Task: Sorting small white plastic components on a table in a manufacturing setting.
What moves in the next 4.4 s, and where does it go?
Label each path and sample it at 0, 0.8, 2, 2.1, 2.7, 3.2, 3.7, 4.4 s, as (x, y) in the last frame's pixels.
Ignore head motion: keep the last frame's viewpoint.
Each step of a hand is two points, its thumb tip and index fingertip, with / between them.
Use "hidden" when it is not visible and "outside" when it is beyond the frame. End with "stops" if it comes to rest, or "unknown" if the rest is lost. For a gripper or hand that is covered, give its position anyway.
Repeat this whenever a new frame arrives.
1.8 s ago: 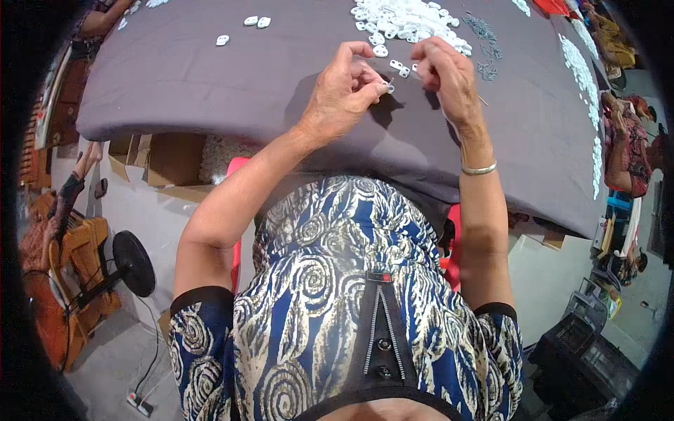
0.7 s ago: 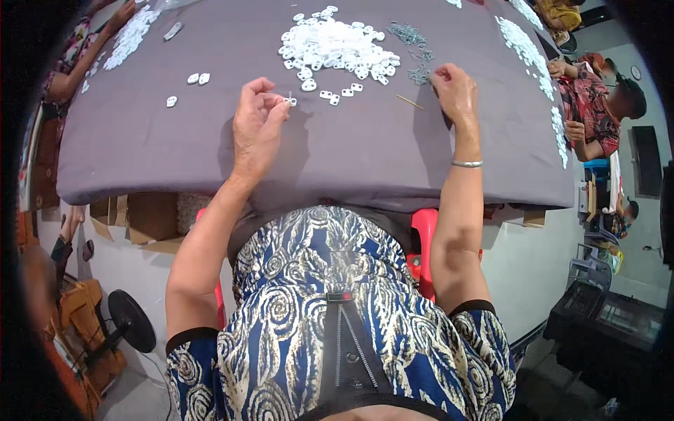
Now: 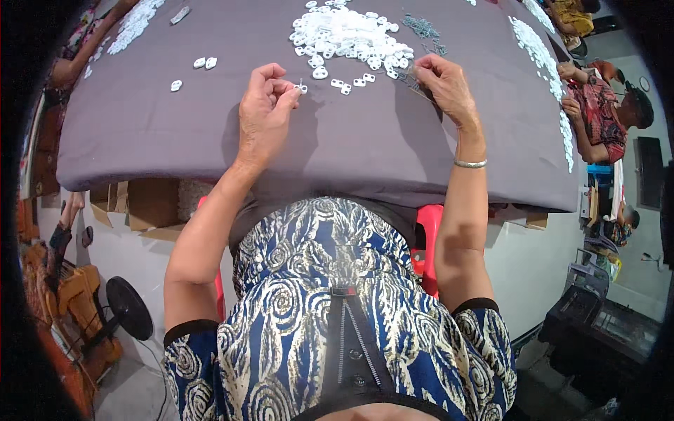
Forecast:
small white two-hole plate: (301, 89) (307, 88) (310, 89) (313, 91) (317, 97) stops
white oval plastic housing: (320, 73) (320, 73) (320, 73) (320, 73) (319, 80) (317, 81) (316, 84) (312, 90)
left hand: (296, 89)/(284, 71) (301, 90)/(290, 71) (304, 90)/(293, 74) (306, 91)/(296, 74) (312, 97)/(301, 74) stops
right hand: (417, 70)/(416, 70) (337, 69)/(336, 64) (332, 82)/(335, 74) (329, 77)/(332, 70) (326, 77)/(323, 75) (323, 78)/(322, 75) (325, 80)/(322, 75) (320, 87)/(317, 81)

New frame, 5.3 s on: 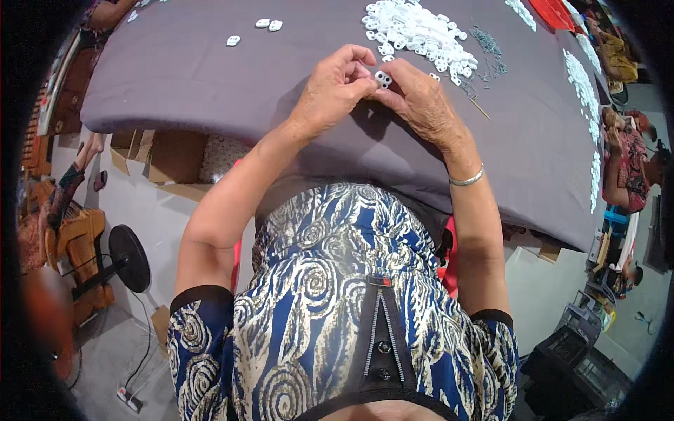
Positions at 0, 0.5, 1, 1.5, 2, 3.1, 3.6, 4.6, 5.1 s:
small white two-hole plate: (382, 81) (379, 83) (360, 93) (348, 86) (349, 71) hidden hidden (234, 39) (234, 39)
white oval plastic housing: (383, 78) (379, 83) (360, 93) (349, 86) (350, 71) hidden hidden (234, 39) (234, 39)
small white two-hole plate: (434, 77) (434, 77) (434, 77) (434, 77) (434, 77) (434, 77) (419, 83) (384, 98) (384, 94)
left hand: (373, 81)/(374, 65) (372, 79)/(378, 67) (344, 56)/(383, 70) (332, 52)/(370, 67) (346, 48)/(360, 53) (340, 54)/(338, 47) (364, 76)/(363, 70) (381, 96)/(381, 70) (382, 92)/(386, 70)
right hand: (376, 94)/(383, 74) (368, 93)/(380, 83) (352, 100)/(359, 93) (342, 95)/(352, 89) (347, 77)/(360, 74) (455, 73)/(453, 72) (432, 81)/(435, 77) (397, 89)/(385, 85) (392, 95)/(385, 93)

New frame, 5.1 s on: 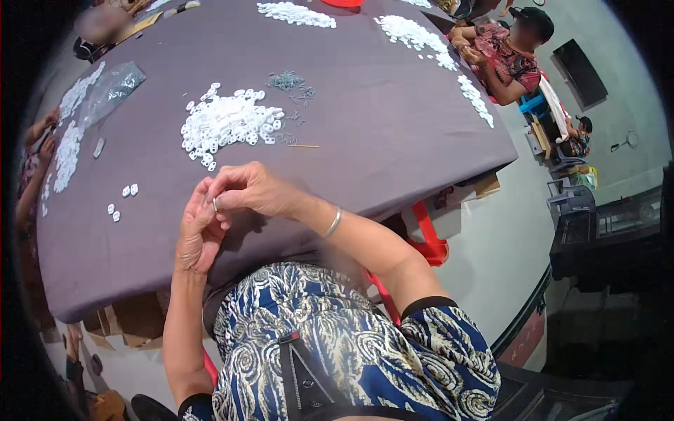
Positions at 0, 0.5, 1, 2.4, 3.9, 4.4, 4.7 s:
small white two-hole plate: (215, 204) (213, 202) (227, 194) (228, 185) (222, 189) stops
left hand: (214, 203)/(213, 179) (211, 205)/(204, 187) (222, 197)/(213, 181) (224, 188)/(213, 174) (220, 192)/(208, 181) stops
right hand: (218, 202)/(214, 205) (220, 205)/(225, 203) (238, 183)/(240, 181) (221, 172)/(220, 175) (222, 183)/(225, 179) (269, 144)/(269, 140) (257, 167)/(260, 158)

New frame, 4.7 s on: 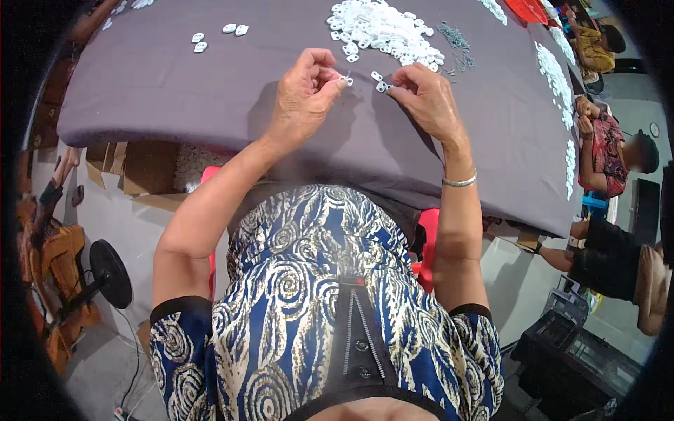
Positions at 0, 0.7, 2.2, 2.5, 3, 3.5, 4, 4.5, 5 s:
white oval plastic housing: hidden hidden (373, 67) (368, 68) (359, 72) (358, 74) (352, 83) stops
small white two-hole plate: (391, 87) (383, 94) (384, 100) stops
right hand: (394, 89)/(399, 83) (387, 96)/(392, 90) (374, 67)/(378, 62) (371, 71)/(368, 67) (367, 71)/(361, 67) (365, 74)/(361, 72) (359, 81)/(359, 80) (361, 82)/(362, 75) (347, 94)/(352, 70)

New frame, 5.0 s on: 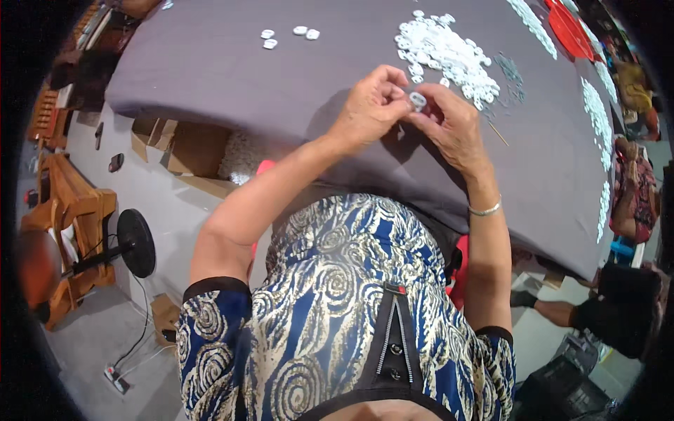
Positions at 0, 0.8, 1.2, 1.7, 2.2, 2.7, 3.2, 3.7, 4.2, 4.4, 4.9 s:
small white two-hole plate: (417, 102) (420, 109) (418, 114) (413, 115) (408, 108) (402, 101) (397, 94) (338, 43) stops
white oval plastic housing: (417, 100) (420, 109) (418, 114) (413, 115) (408, 108) (402, 101) (397, 94) (338, 43) stops
white oval plastic housing: (416, 69) (416, 69) (416, 69) (416, 69) (416, 69) (416, 69) (416, 69) (411, 73) (416, 85) (411, 89) (410, 102)
left hand: (408, 102)/(407, 83) (413, 102)/(416, 86) (412, 107)/(412, 88) (411, 104)/(412, 89) (389, 87)/(408, 99) (388, 73)/(402, 84) (391, 82)/(391, 79) (344, 43)/(331, 29) (391, 86)/(391, 72) (399, 89)/(399, 77) (383, 82)/(386, 71)
right hand: (411, 114)/(418, 92) (413, 117)/(418, 99) (408, 122)/(418, 105) (404, 119)/(417, 117) (377, 124)/(378, 115) (376, 112)/(388, 106) (400, 100)/(416, 104) (418, 69)/(426, 70) (421, 80)/(418, 79) (417, 86)/(412, 85) (429, 73)/(428, 71)

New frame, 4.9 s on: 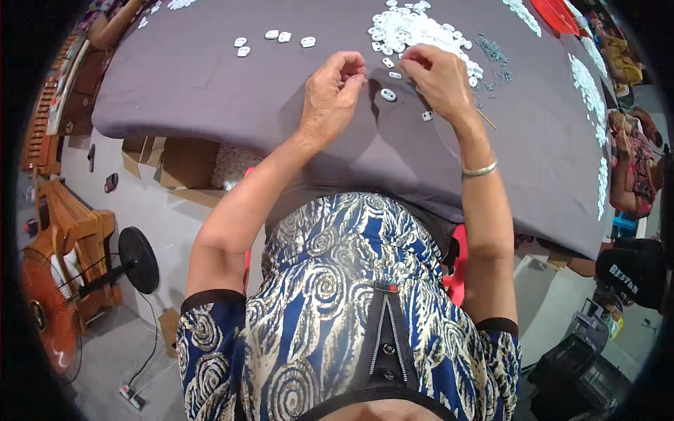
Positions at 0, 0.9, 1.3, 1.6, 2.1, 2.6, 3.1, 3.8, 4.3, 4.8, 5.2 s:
left hand: (358, 77)/(360, 65) (374, 80)/(367, 60) (370, 82)/(366, 61) (369, 78)/(367, 61) (366, 77)/(364, 61) (365, 79)/(374, 72) (369, 80)/(373, 69) (363, 81)/(363, 70) (369, 83)/(366, 69) (371, 85)/(368, 70) (374, 87)/(369, 72)
right hand: (404, 62)/(404, 60) (380, 71)/(378, 72) (381, 79)/(383, 77) (382, 82)/(382, 81) (386, 81)/(386, 75) (382, 87)/(387, 82) (386, 81)/(388, 76) (378, 82)/(378, 79) (496, 89)/(497, 92) (483, 106)/(488, 103) (480, 106)/(485, 107)

